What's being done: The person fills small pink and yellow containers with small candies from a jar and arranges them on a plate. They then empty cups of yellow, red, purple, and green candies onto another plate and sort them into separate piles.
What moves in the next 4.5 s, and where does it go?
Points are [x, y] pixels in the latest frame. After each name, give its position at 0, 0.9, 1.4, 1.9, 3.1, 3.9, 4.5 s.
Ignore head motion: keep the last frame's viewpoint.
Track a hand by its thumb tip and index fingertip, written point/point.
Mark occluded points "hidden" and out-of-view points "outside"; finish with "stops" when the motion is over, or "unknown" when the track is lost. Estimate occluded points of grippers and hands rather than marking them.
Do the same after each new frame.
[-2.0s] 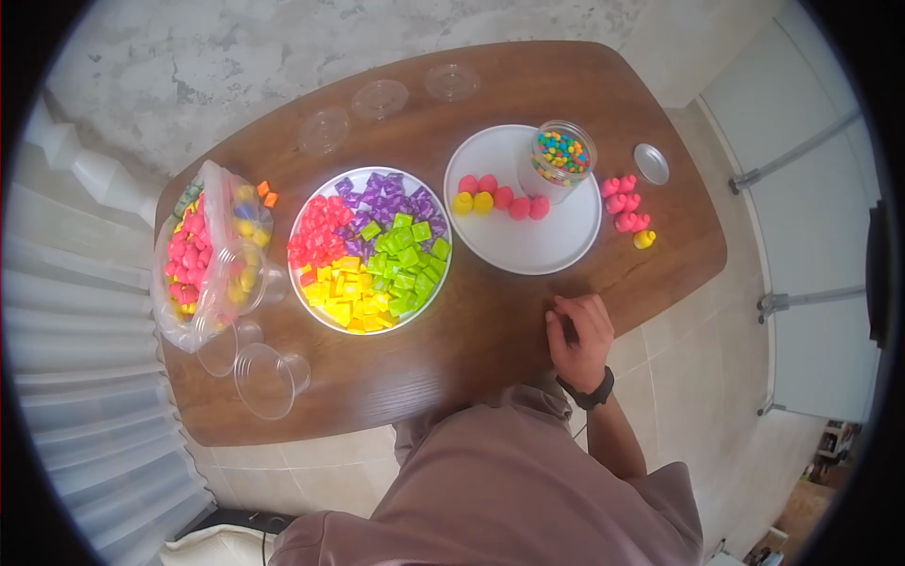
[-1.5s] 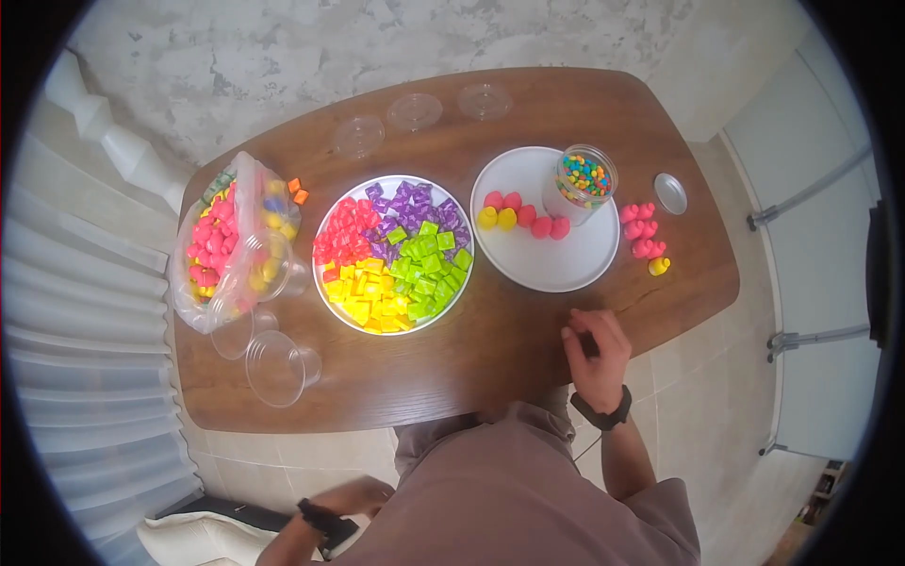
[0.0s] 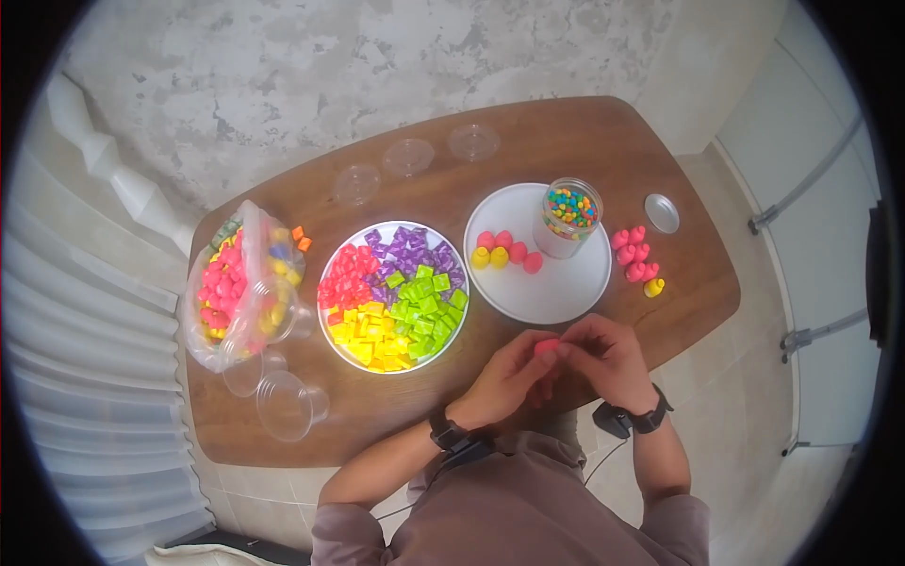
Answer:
pink duck-shaped container: [547, 348] [515, 331] [520, 335] [530, 343] [522, 341] [503, 326] [503, 323]
left hand: [546, 346]/[557, 340] [497, 314]/[530, 333] [505, 315]/[536, 340] [523, 334]/[544, 344] [508, 327]/[526, 341] [495, 320]/[521, 320] [496, 332]/[506, 332]
right hand: [563, 343]/[563, 341] [525, 358]/[530, 347] [576, 294]/[577, 280] [576, 208]/[573, 203] [540, 337]/[542, 330] [515, 372]/[519, 354] [509, 387]/[516, 372]

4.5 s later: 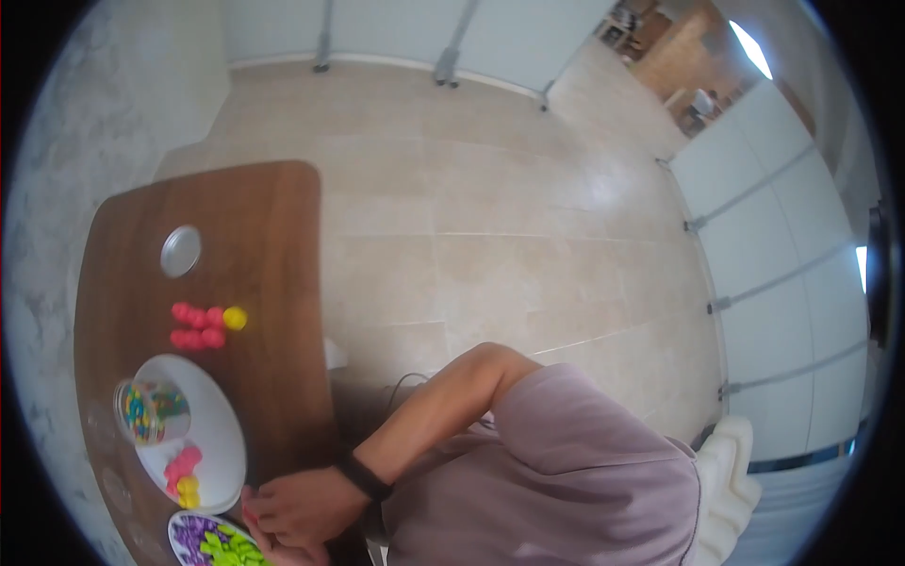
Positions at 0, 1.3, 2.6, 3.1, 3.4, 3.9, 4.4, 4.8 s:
pink duck-shaped container: [247, 495] hidden [259, 420] [217, 308] stops
left hand: [254, 509]/[256, 493] [243, 529]/[271, 513] [305, 499]/[284, 479] [306, 499]/[289, 481] [304, 499]/[290, 482] [294, 500]/[282, 483] outside outside
right hand: [298, 537]/[285, 525] [258, 499]/[250, 510] [238, 389]/[245, 396] [211, 309]/[226, 301] [232, 298]/[235, 294] [260, 423]/[252, 412] [275, 434]/[265, 427] [271, 432]/[257, 422]

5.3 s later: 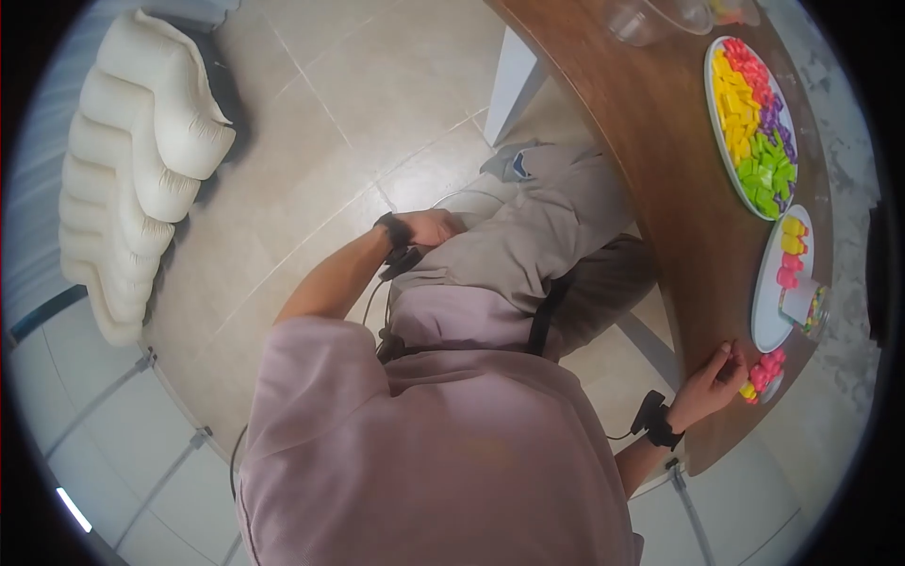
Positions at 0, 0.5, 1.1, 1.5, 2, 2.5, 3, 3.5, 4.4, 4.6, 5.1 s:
pink duck-shaped container: [786, 279] [786, 279] [786, 279] [786, 279] [786, 279] [786, 279] [786, 279] [787, 278] [786, 243] [790, 201] [786, 214]
pink container cap: hidden hidden hidden hidden hidden hidden hidden hidden [797, 262] [781, 258] [759, 250]
left hand: [458, 240]/[462, 241] [448, 225]/[445, 223] [466, 218]/[467, 216] [602, 252]/[600, 248] [769, 265]/[768, 264] [784, 168]/[788, 166] [779, 201]/[787, 201] [783, 206]/[790, 204] [794, 256]/[795, 246] [812, 227]/[804, 217] [804, 241]/[805, 223]
right hand: [728, 346]/[734, 342] [728, 347]/[734, 344] [728, 346]/[735, 346] [726, 350]/[735, 352] [751, 351]/[761, 344] [817, 254]/[812, 243] [814, 289]/[814, 289] [803, 287]/[800, 292] [821, 275]/[812, 275] [803, 268]/[797, 271] [814, 288]/[813, 290]

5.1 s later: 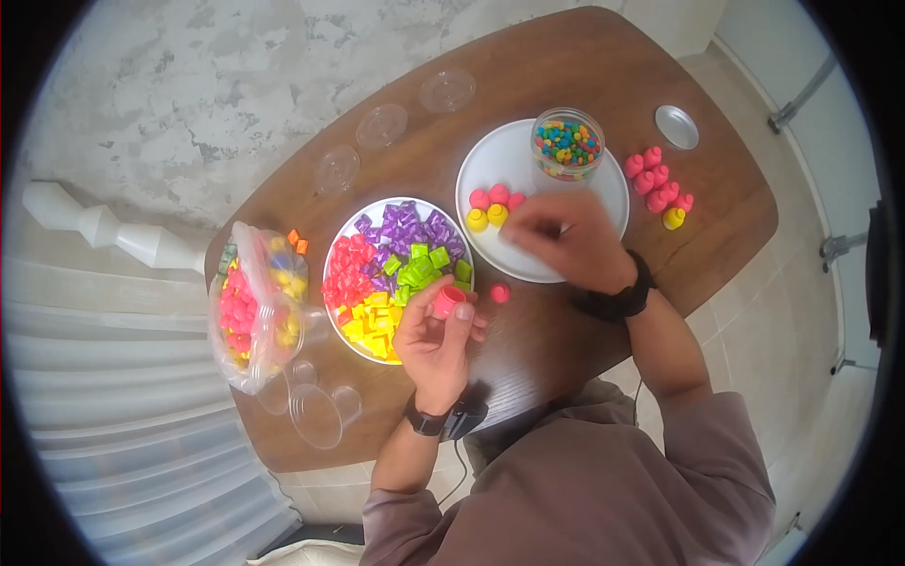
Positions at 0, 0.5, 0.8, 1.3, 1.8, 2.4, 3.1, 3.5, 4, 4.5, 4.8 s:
pink duck-shaped container: [448, 301] [462, 304] [466, 305] [475, 309] [497, 303] [460, 299] [475, 296] [479, 304] [479, 301] [481, 300] [481, 309]
left hand: [460, 302]/[448, 276] [477, 307]/[466, 280] [481, 309]/[471, 283] [486, 313]/[476, 286] [505, 316]/[496, 278] [481, 312]/[461, 275] [491, 310]/[469, 274] [493, 315]/[478, 282] [489, 314]/[472, 281] [487, 310]/[485, 290] [466, 308]/[491, 311]
right hand: [516, 241]/[520, 236] [574, 152]/[576, 146] [571, 160]/[568, 159] [560, 152]/[577, 162] [492, 265]/[518, 263] [506, 278]/[508, 267] [492, 282]/[490, 269] [489, 301]/[477, 293] [480, 295]/[482, 287] [484, 289]/[486, 288] [486, 300]/[481, 295]

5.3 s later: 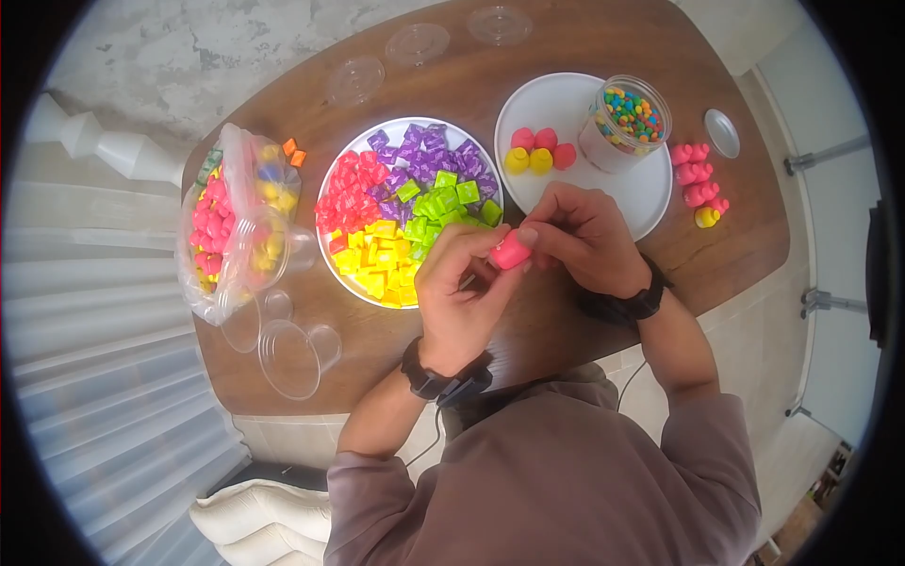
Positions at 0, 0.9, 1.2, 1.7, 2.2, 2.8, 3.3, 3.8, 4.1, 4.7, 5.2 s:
pink duck-shaped container: [509, 252] [523, 232] [725, 152] [724, 186] [724, 186] [721, 171] [730, 196] [721, 189] stops
left hand: [518, 264]/[508, 233] [528, 268]/[511, 222] [527, 269]/[523, 236] [529, 270]/[529, 250] [538, 286]/[541, 268] [540, 338]/[543, 325] [552, 455]/[560, 437] [605, 478]/[615, 464] [629, 555]/[632, 556] [604, 512]/[602, 513] [518, 361]/[526, 350]
right hand: [522, 230]/[530, 237] [561, 199]/[551, 239] [743, 148]/[723, 164] [732, 168]/[739, 189] [705, 203]/[702, 207] [721, 179]/[718, 156] [736, 204]/[727, 181] [737, 193]/[720, 169] [757, 157]/[745, 133] [761, 79]/[756, 62] [482, 208]/[477, 201]

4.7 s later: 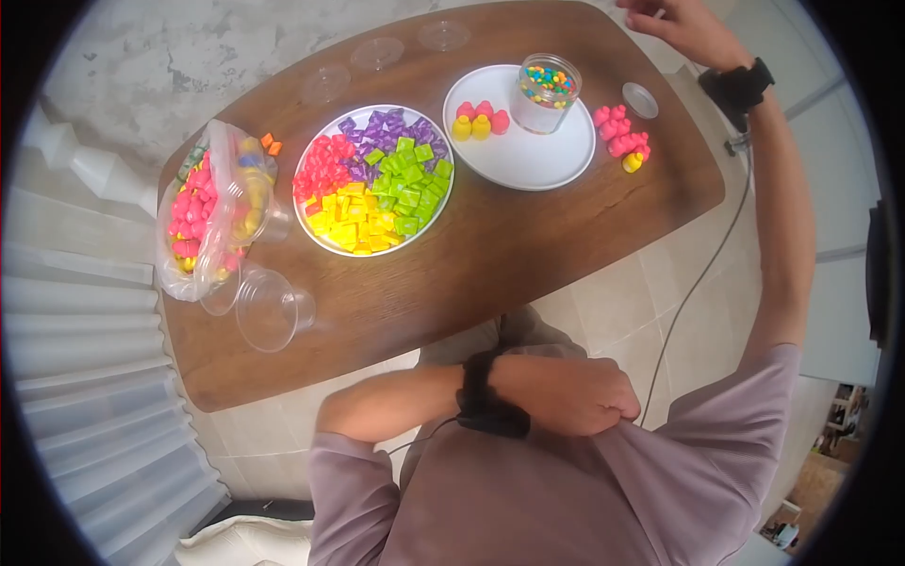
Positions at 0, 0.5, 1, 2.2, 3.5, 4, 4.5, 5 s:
left hand: [607, 417]/[605, 422] [481, 257]/[487, 248] [412, 171]/[399, 161] [454, 124]/[453, 125] [437, 128]/[431, 116] [416, 141]/[412, 130] [416, 146]/[415, 134] [430, 142]/[427, 132]
right hand: [636, 24]/[633, 15] [437, 149]/[432, 150] [457, 144]/[446, 147] [465, 166]/[482, 176] [489, 110]/[503, 143] [486, 108]/[481, 98] [481, 128]/[473, 110] [484, 125]/[476, 117]

